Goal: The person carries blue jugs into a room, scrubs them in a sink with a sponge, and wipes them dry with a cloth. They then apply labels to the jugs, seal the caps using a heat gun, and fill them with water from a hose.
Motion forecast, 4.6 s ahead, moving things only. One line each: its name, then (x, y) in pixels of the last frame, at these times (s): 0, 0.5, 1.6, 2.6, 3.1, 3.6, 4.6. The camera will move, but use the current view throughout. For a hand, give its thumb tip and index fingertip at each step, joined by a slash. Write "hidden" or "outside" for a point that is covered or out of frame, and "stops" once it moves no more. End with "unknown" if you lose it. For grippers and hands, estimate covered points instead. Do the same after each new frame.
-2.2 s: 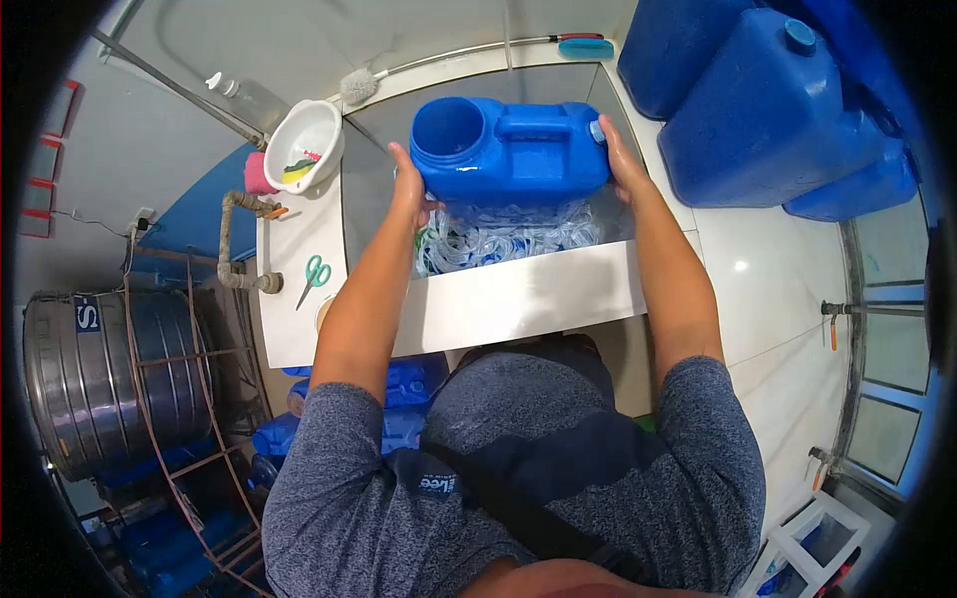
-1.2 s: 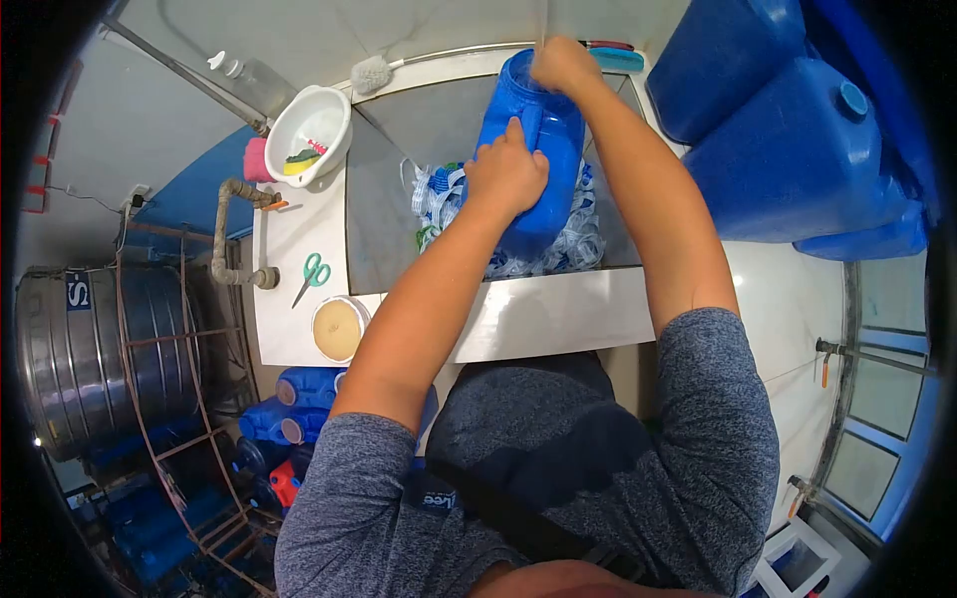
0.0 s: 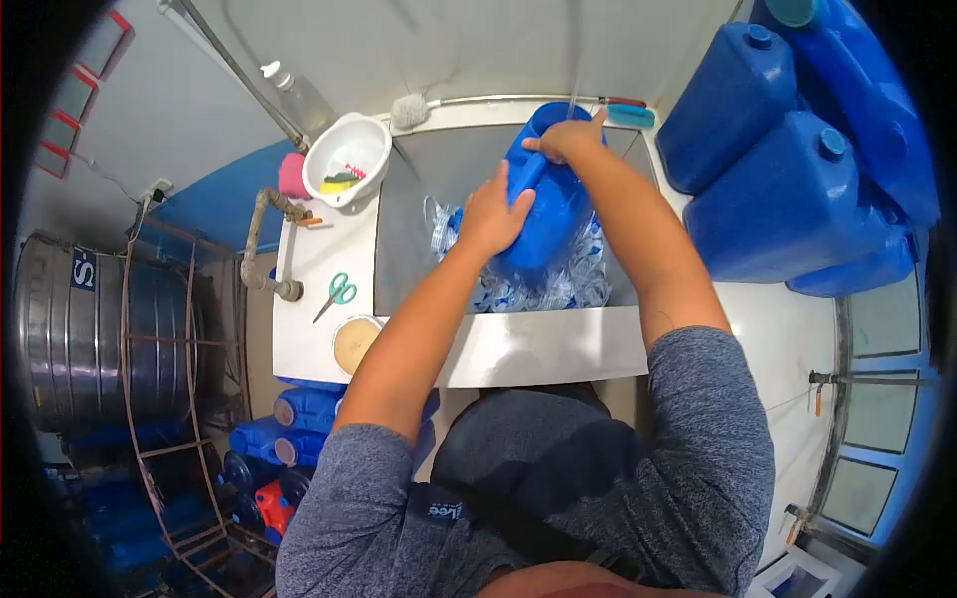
blue wide-mouth water jug: (547, 194) (470, 105) (566, 232) (740, 451) (789, 519) (800, 539) (799, 540)
left hand: (527, 199)/(498, 161) (313, 200)/(368, 194) (350, 207)/(304, 143) (641, 569)/(666, 499) outside/(768, 577) outside/(787, 565) (596, 451)/(601, 418)
right hand: (525, 148)/(562, 147) outside/(588, 21) (568, 236)/(575, 224) (798, 525)/(797, 488) (776, 541)/(776, 532) (792, 554)/(791, 546) (700, 529)/(699, 527)

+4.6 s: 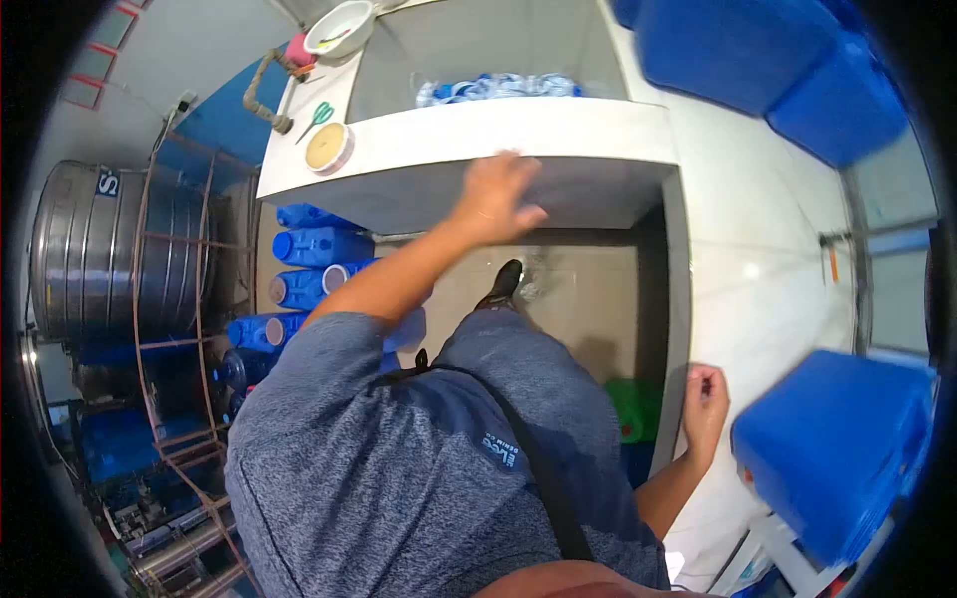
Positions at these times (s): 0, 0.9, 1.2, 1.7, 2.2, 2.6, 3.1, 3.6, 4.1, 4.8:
round translucent orange lid: (327, 147) outside outside (488, 24) (426, 64) (419, 68) (478, 7) outside outside (463, 12)
green-handled scissors: (317, 120) (317, 120) (317, 120) (317, 120) (311, 122) (368, 40) outside outside outside outside
white plastic seal band: (347, 151) outside outside (488, 20) (436, 67) (421, 85) (452, 8) outside outside (448, 12)
left hand: (533, 215)/(530, 166) (529, 9)/outside outside (484, 26)/(479, 23) (426, 67)/(430, 69) (407, 60)/(410, 54) outside outside outside (456, 26)/(450, 10)
right hand: (694, 373)/(693, 373) (561, 130)/(571, 100) (566, 135)/(573, 102) (493, 68)/(499, 62) (319, 104)/(316, 106) (366, 35)/(363, 25) outside outside outside outside

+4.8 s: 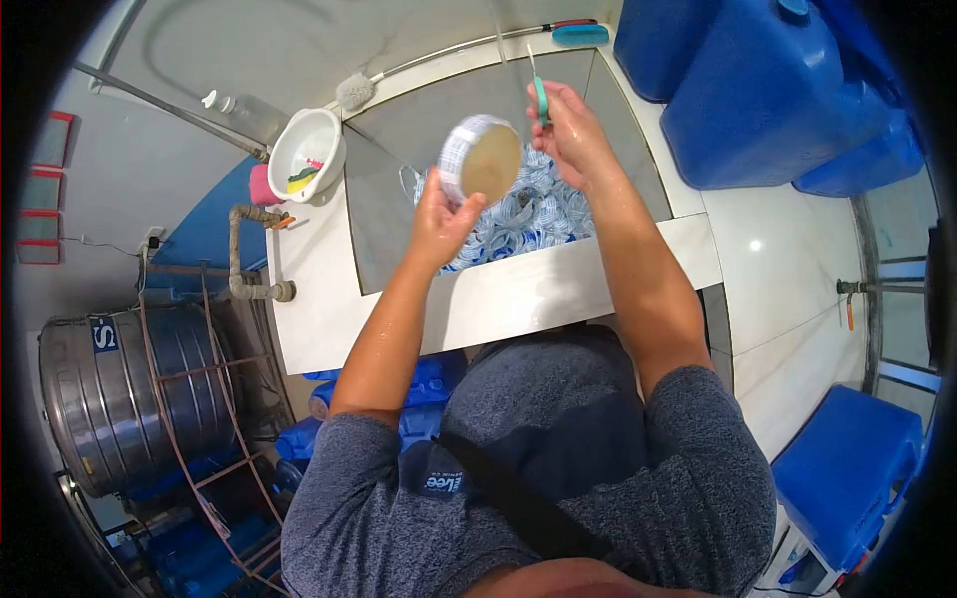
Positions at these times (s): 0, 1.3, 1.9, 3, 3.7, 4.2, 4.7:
round translucent orange lid: (483, 161) (450, 184) (457, 164) (520, 69) (455, 185) (391, 231) (349, 186)
green-handled scissors: (538, 93) (314, 284) stops
yellow and green sponge: (302, 179) (302, 179) (302, 179) (302, 179) (302, 179) (291, 182) (364, 135)
white plastic seal band: (455, 152) (413, 174) (435, 180) hidden hidden hidden hidden
left hand: (483, 194)/(464, 161) (440, 208)/(428, 178) (460, 202)/(438, 169) (519, 43)/(519, 41) (475, 187)/(463, 180) (403, 226)/(395, 211) (317, 185)/(338, 161)
right hand: (534, 90)/(531, 89) (458, 145)/(461, 135) (509, 132)/(508, 138) (493, 39)/(493, 31) (333, 143)/(333, 137) (291, 174)/(296, 166) (360, 105)/(366, 121)

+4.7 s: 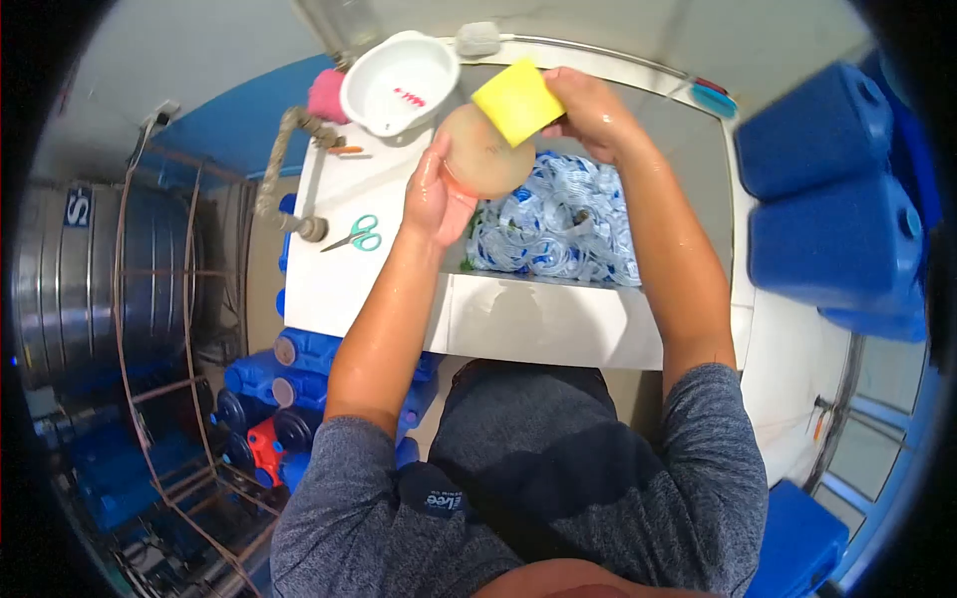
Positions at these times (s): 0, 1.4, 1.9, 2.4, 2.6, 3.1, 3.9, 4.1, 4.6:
round translucent orange lid: (483, 152) (646, 129) (690, 170) (663, 173) (653, 136) (661, 163) (661, 183) (666, 165) (668, 140)
yellow and green sponge: (517, 102) (668, 151) (711, 151) (676, 138) (652, 149) (695, 187) (664, 143) (668, 113) (639, 178)
left hand: (449, 133)/(476, 116) (585, 74)/(652, 99) (663, 94)/(683, 119) (640, 57)/(679, 125) (566, 36)/(677, 101) (657, 141)/(676, 146) (632, 99)/(700, 115) (653, 93)/(691, 99) (688, 129)/(662, 69)
right hand: (540, 70)/(529, 89) (677, 173)/(681, 135) (706, 170)/(711, 135) (695, 158)/(689, 124) (675, 184)/(670, 152) (708, 190)/(705, 161) (676, 184)/(672, 170) (684, 153)/(678, 140) (663, 194)/(641, 179)

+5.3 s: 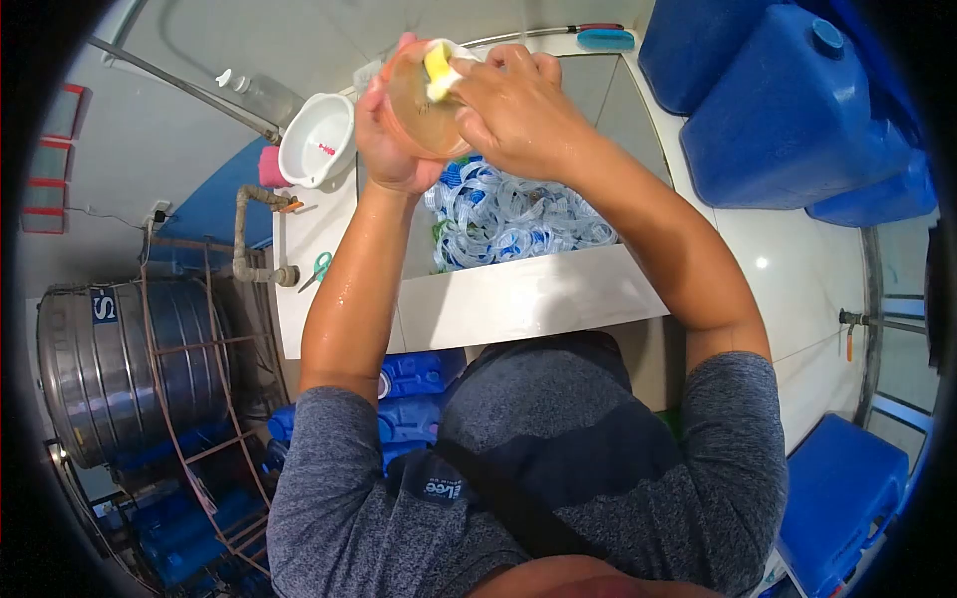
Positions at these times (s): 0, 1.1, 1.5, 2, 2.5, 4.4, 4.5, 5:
round translucent orange lid: (425, 102) (425, 90) (387, 124) (368, 182) (355, 196) (536, 57) (537, 51) (525, 51)
yellow and green sponge: (441, 69) (424, 115) (387, 88) (383, 164) (367, 155) (308, 151) stops
left hand: (373, 74)/(416, 37) (365, 71)/(411, 30) (355, 107)/(362, 65) (357, 161)/(347, 148) (321, 184)/(349, 172) (538, 43)/(537, 46) (544, 61)/(543, 50) (533, 85)/(528, 80)
right hand: (473, 116)/(460, 91) (453, 156)/(463, 140) (388, 116)/(411, 75) (367, 151)/(368, 151) (342, 157)/(349, 143) outside/(496, 12) (481, 3)/(494, 12) (490, 18)/(497, 16)

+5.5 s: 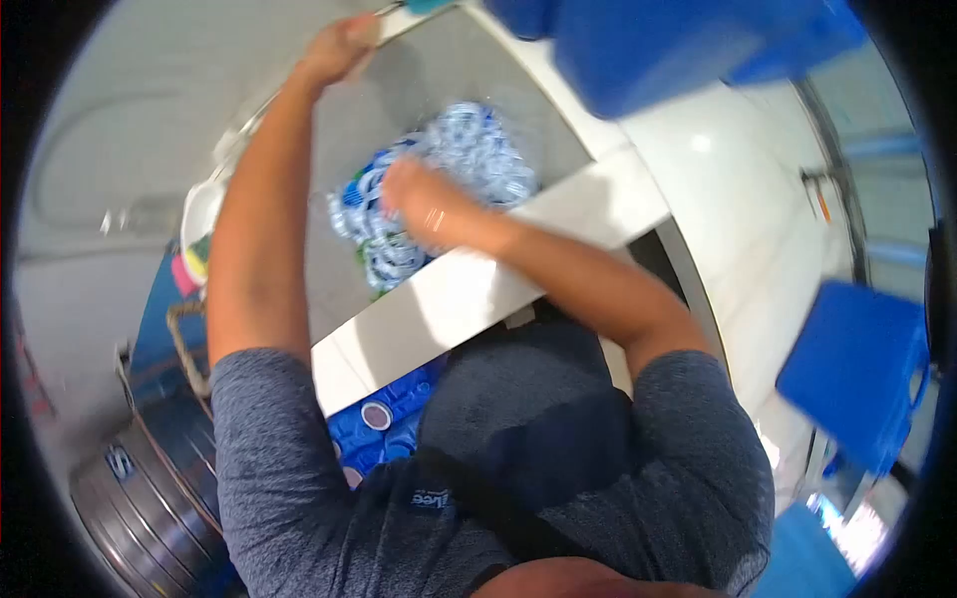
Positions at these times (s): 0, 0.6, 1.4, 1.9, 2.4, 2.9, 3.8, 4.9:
round translucent orange lid: (363, 33) (358, 37) (359, 50) (337, 50) (384, 37) (369, 53) (389, 64) (785, 473)
left hand: (366, 42)/(366, 25) (350, 22)/(357, 27) (355, 76)/(363, 51) (318, 40)/(303, 38) (380, 16)/(372, 10) (364, 23)/(360, 42) (384, 48)/(385, 29) (791, 469)/(784, 455)
right hand: (401, 211)/(394, 206) (723, 168)/(749, 160) (447, 87)/(455, 89) (302, 49)/(328, 48) (374, 11)/(354, 22) (410, 11)/(388, 26) (652, 409)/(653, 405) (616, 528)/(618, 527)

